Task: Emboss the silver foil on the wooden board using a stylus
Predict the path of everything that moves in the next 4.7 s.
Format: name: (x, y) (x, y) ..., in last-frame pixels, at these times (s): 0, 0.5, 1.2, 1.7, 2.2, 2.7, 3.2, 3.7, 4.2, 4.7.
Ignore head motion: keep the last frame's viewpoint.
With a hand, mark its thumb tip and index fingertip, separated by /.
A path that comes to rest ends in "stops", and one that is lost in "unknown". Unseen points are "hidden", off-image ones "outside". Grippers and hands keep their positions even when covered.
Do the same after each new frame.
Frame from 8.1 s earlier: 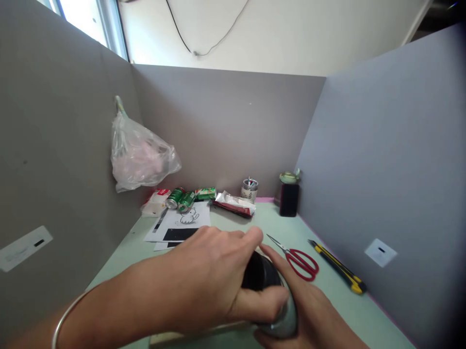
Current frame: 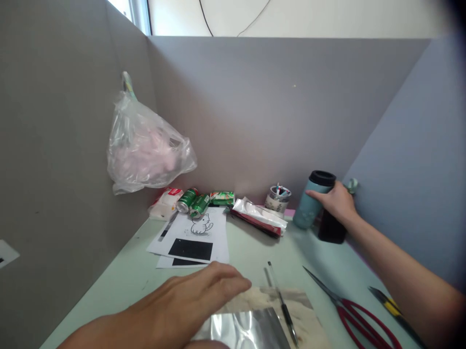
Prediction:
teal thermos bottle: (310, 204) (303, 198) (297, 199) stops
black thermos lid: (323, 178) (313, 178) (309, 180) stops
clear stylus pen with black grip: (282, 302) (282, 302) (282, 302) (285, 308) (339, 296) (292, 298) (316, 318) outside outside outside
right hand: (315, 186)/(320, 181) (303, 187)/(309, 182) (270, 286)/(269, 263) (281, 295)/(280, 287) (323, 289)/(324, 295) (304, 293)/(292, 291) (292, 305)/(297, 312) (283, 328)/(283, 333) (281, 328)/(286, 346) (280, 326)/(284, 342)

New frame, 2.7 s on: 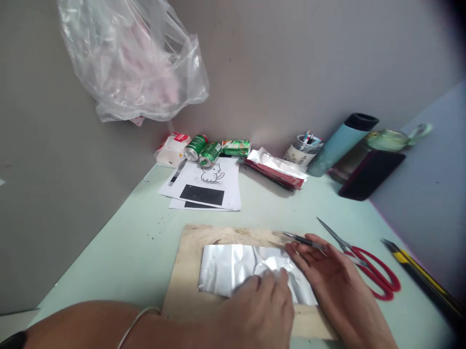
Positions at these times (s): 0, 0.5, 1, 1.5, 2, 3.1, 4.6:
clear stylus pen with black grip: (309, 243) (337, 262) (337, 297) (330, 292) (331, 292) (337, 291) (339, 294)
left hand: (290, 320)/(289, 287) (280, 311)/(276, 288) (279, 295)/(277, 284) (276, 293)/(276, 274) (276, 293)/(276, 272) (276, 296)/(276, 273) (274, 308)/(276, 273)
right hand: (325, 240)/(309, 237) (310, 249)/(313, 254) (297, 265)/(295, 268) (293, 264)/(294, 276) (291, 262)/(293, 273) (292, 259)/(297, 276) (293, 261)/(299, 280)

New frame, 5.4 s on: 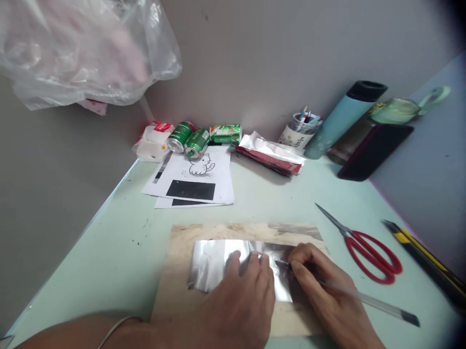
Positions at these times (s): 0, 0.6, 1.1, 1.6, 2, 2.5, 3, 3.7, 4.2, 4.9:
clear stylus pen with black grip: (347, 292) (345, 294) (344, 295) (346, 294) (345, 299) (353, 285) (338, 285) stops
left hand: (271, 303)/(273, 270) (269, 307)/(273, 270) (270, 312)/(274, 270) (270, 309)/(273, 270) (270, 307)/(272, 271) (269, 307)/(274, 270) (272, 308)/(273, 271) (270, 309)/(274, 270) (270, 309)/(274, 270) (271, 305)/(273, 268)
right hand: (294, 258)/(301, 278) (294, 260)/(301, 281) (292, 261)/(299, 281) (295, 261)/(302, 281) (292, 263)/(299, 284) (293, 253)/(293, 263) (287, 256)/(289, 268) (289, 255)/(292, 270) (287, 257)/(293, 274) (286, 258)/(293, 275)

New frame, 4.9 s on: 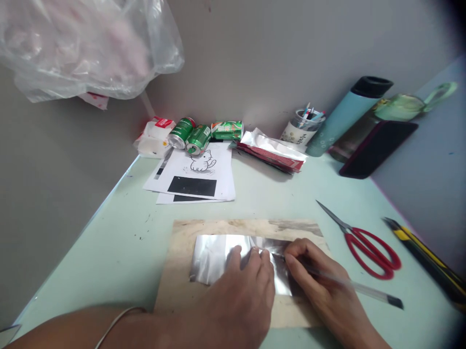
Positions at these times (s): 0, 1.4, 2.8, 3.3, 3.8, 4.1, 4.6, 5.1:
left hand: (271, 298)/(273, 263) (270, 304)/(273, 267) (272, 306)/(273, 266) (270, 304)/(269, 271) (270, 304)/(270, 271) (270, 305)/(270, 272) (271, 307)/(269, 272) (271, 311)/(269, 271)

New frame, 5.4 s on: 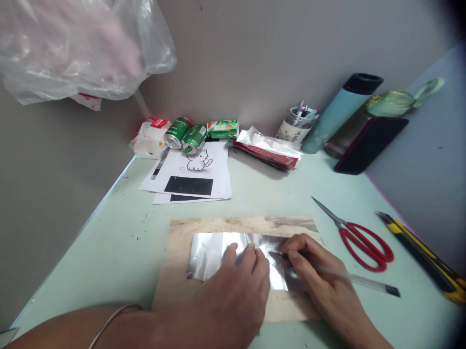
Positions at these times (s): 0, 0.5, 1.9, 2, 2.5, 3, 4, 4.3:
clear stylus pen with black grip: (333, 273) (330, 277) (331, 277) (331, 277) (347, 271) (329, 268) (324, 267) (322, 267)
left hand: (268, 313)/(266, 265) (268, 314)/(266, 268) (265, 302)/(269, 265) stops
right hand: (290, 248)/(294, 266) (287, 251)/(291, 267) (286, 252)/(291, 269) (287, 253)/(292, 271) (293, 244)/(290, 254) (284, 246)/(288, 261) (281, 245)/(286, 261) (279, 247)/(285, 262)

